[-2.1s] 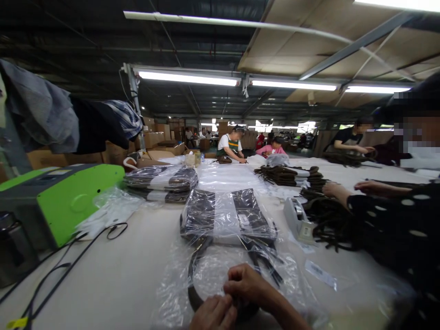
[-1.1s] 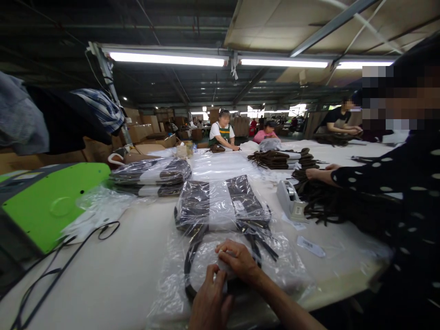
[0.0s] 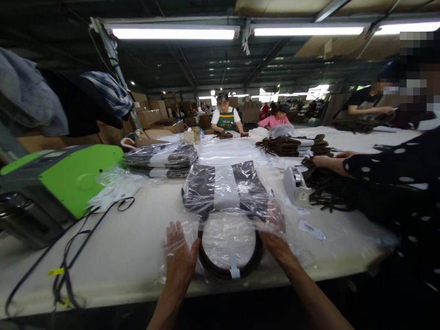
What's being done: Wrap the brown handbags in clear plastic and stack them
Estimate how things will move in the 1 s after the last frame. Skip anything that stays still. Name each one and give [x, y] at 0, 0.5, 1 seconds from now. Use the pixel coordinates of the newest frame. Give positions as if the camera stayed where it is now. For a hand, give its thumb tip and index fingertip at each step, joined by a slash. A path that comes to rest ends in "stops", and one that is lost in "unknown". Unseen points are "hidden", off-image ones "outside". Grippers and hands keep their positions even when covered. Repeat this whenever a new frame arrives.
brown handbag in clear plastic: [227, 206] [229, 215] [219, 199]
left hand: [194, 238]/[178, 224] [170, 288]/[143, 273] [181, 190]/[183, 177]

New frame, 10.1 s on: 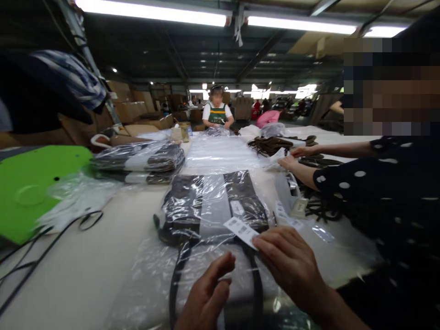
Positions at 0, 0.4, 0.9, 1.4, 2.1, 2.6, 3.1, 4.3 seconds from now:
white barcode sticker: [242, 231] [215, 275] [220, 276] [221, 295] [210, 288] [211, 276] [199, 276] [197, 283]
left hand: [224, 275]/[233, 254] [222, 269]/[226, 260] [220, 283]/[222, 279] [219, 287]/[213, 257] [211, 276]/[213, 256] [205, 292]/[206, 260] [183, 291]/[195, 286] [192, 276]/[192, 287]
right hand: [263, 246]/[254, 242] [241, 285]/[230, 281] [225, 255]/[228, 248] [224, 281]/[220, 256] [213, 289]/[211, 267] [227, 278]/[220, 282] [216, 286]/[218, 284] [196, 284]/[207, 281]

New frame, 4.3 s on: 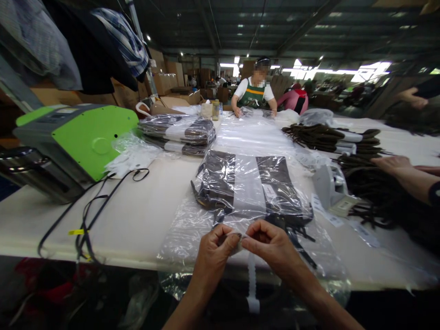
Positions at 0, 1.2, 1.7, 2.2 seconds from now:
white barcode sticker: [241, 240] [224, 159] [224, 165] [230, 163]
right hand: [242, 241]/[250, 241] [224, 158]/[227, 160] [224, 164]/[227, 165] [229, 166]/[229, 153]

